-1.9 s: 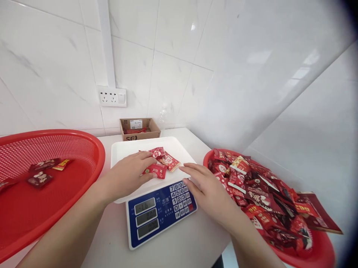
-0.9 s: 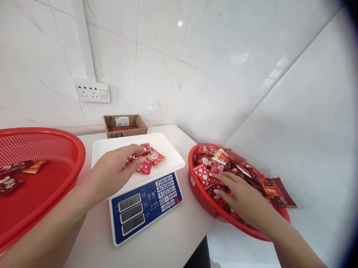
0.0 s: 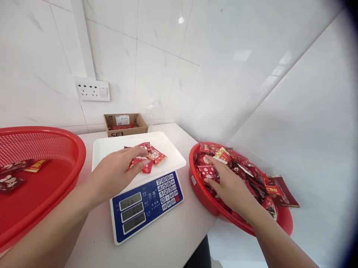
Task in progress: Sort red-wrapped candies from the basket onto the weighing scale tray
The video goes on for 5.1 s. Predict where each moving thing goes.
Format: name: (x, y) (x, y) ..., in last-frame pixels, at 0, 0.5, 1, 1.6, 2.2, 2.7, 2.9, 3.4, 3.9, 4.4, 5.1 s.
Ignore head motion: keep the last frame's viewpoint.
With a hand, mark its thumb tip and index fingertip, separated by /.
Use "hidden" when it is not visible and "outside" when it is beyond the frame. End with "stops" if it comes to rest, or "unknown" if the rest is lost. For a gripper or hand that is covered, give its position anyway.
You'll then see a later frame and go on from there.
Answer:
small orange-red candy: hidden hidden hidden hidden (207, 176) (199, 165) (181, 176) (164, 175) (160, 155) (146, 159) (145, 161)
red patterned packet with cream edges: (158, 156) (158, 156) (158, 156) (158, 156) (158, 156) (158, 156) (158, 156) (158, 156) (158, 156) (162, 155) (170, 154)
bright red packet with small white marks: (147, 167) (147, 167) (147, 167) (147, 167) (147, 167) (147, 167) (147, 167) (147, 167) (147, 167) (142, 172) (141, 173)
left hand: (147, 158)/(148, 154) (146, 158)/(147, 154) (146, 160)/(147, 157) (145, 161)/(148, 157) (146, 163)/(149, 160) (156, 168)/(158, 166) (169, 186)/(167, 186) (161, 176)/(152, 190) (123, 139)/(126, 145) (140, 175)/(144, 178) (142, 174)/(147, 166)
right hand: (209, 175)/(206, 157) (216, 183)/(211, 166) (198, 176)/(194, 167) (197, 180)/(195, 168) (201, 178)/(199, 172) (203, 164)/(202, 160) (181, 175)/(183, 167) (164, 175)/(163, 185) (164, 150)/(161, 155) (149, 154)/(144, 156) (178, 156)/(171, 149)

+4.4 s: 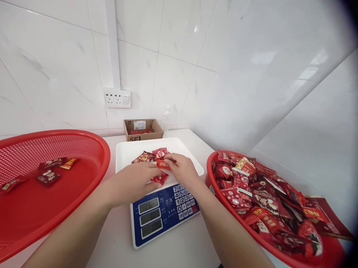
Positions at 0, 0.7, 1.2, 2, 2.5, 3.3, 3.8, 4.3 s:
red patterned packet with cream edges: (179, 161) (188, 161) (243, 199) (242, 203) stops
dark red packet with white label: hidden hidden hidden hidden hidden (223, 167) (193, 174) (183, 166)
left hand: (161, 180)/(163, 183) (162, 179)/(165, 171) (163, 181)/(165, 170) (163, 181)/(166, 168) (163, 182)/(167, 171) (164, 183)/(167, 170) (189, 180)/(191, 178) (155, 145)/(154, 139)
right hand: (167, 159)/(162, 161) (197, 164)/(190, 156) (264, 194)/(256, 192) (217, 171)/(220, 168) (212, 167)/(212, 165) (220, 169)/(216, 169) (205, 179)/(204, 171) (189, 163)/(184, 161)

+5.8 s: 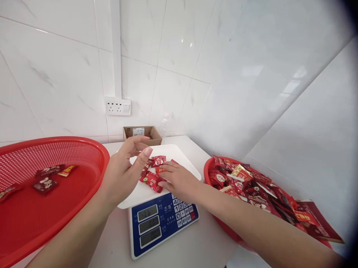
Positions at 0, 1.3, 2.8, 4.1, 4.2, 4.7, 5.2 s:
small orange-red candy: (159, 170) (163, 166) (163, 162) stops
bright red packet with small white marks: (153, 181) (162, 175) (167, 175) (167, 176) (168, 175) (166, 174) (165, 172)
left hand: (151, 146)/(149, 141) (161, 180)/(161, 170) (163, 188)/(166, 180) (155, 181)/(154, 175) (154, 181)/(154, 177) (161, 187)/(164, 172) (160, 185)/(161, 174)
right hand: (157, 184)/(155, 174) (167, 177)/(165, 171) (174, 170)/(174, 167) (168, 178)/(161, 166) (168, 176)/(163, 165) (171, 174)/(166, 167) (170, 175)/(167, 167)

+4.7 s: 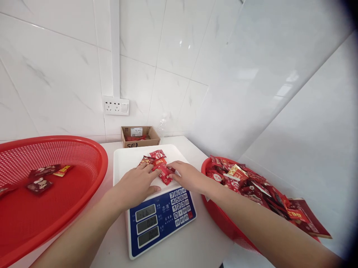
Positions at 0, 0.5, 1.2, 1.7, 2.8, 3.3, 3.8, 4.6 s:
left hand: (160, 187)/(163, 172) (159, 184)/(160, 174) (163, 169)/(160, 180) (163, 166)/(163, 162) (163, 164)/(162, 163) (153, 158)/(151, 156) (154, 164)/(155, 161) (158, 180)/(163, 169)
right hand: (170, 174)/(164, 166) (169, 175)/(166, 167) (206, 170)/(204, 178) (225, 188)/(222, 185) (210, 175)/(209, 168) (207, 180)/(206, 175) (217, 167)/(214, 170) (180, 171)/(170, 168)

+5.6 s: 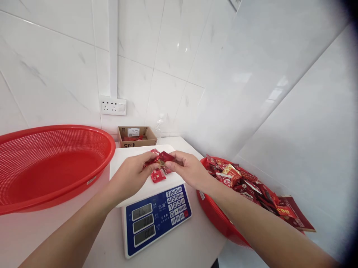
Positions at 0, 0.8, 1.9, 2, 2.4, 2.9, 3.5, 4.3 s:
glossy crimson packet with nut picture: (164, 159) (145, 140) (146, 141) (145, 141) (146, 142) (147, 142) (154, 152) (151, 151)
bright red packet with small white marks: (158, 176) (151, 172) (157, 176) stops
left hand: (158, 160)/(161, 164) (143, 145)/(142, 143) (144, 145)/(142, 144) (144, 145)/(141, 144) (145, 146)/(143, 145) (145, 146)/(143, 145) (153, 150)/(152, 156) (153, 150)/(152, 152)
right hand: (166, 162)/(161, 161) (145, 180)/(142, 165) (149, 164)/(150, 153) (148, 164)/(149, 155) (137, 171)/(140, 155) (144, 157)/(144, 149) (153, 151)/(157, 166) (165, 165)/(162, 159)

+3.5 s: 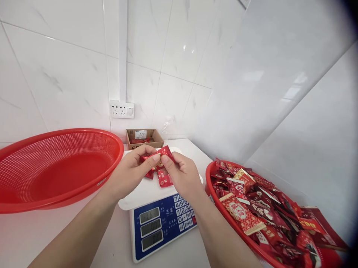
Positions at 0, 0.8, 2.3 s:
glossy crimson packet with nut picture: (162, 156) (159, 155) (260, 148)
left hand: (161, 154)/(160, 159) (161, 153)/(160, 155) (175, 188)/(170, 171)
right hand: (161, 155)/(165, 170) (173, 169)/(169, 162) (276, 148)/(248, 156)

